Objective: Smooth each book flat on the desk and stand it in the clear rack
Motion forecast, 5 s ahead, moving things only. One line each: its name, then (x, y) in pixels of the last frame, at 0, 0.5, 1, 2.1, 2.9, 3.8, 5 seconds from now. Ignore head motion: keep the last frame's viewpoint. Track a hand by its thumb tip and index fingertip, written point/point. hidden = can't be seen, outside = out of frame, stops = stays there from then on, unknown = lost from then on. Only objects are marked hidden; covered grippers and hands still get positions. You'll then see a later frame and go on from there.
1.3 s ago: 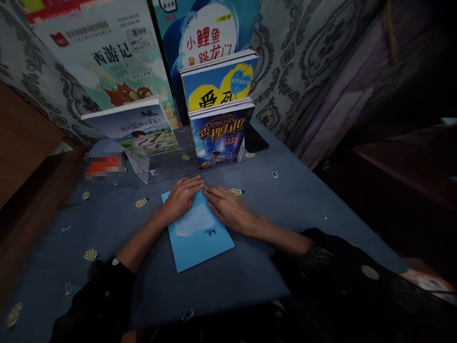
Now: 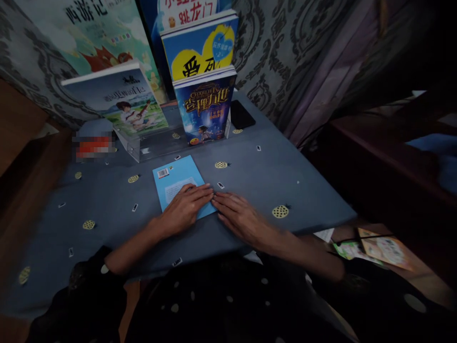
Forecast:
light blue book with girl on cover: (184, 191) (184, 191) (184, 191) (188, 192) (191, 245) (186, 189) (186, 186)
left hand: (199, 202)/(218, 196) (202, 223)/(218, 210) (171, 242)/(190, 225) (158, 249)/(175, 227) (164, 261)/(177, 244) (159, 176)/(156, 167) (165, 174)/(171, 164)
right hand: (219, 214)/(205, 202) (228, 225)/(214, 214) (228, 225)/(210, 213) (164, 193)/(157, 177) (198, 214)/(187, 198) (200, 177)/(198, 168) (199, 173)/(189, 164)

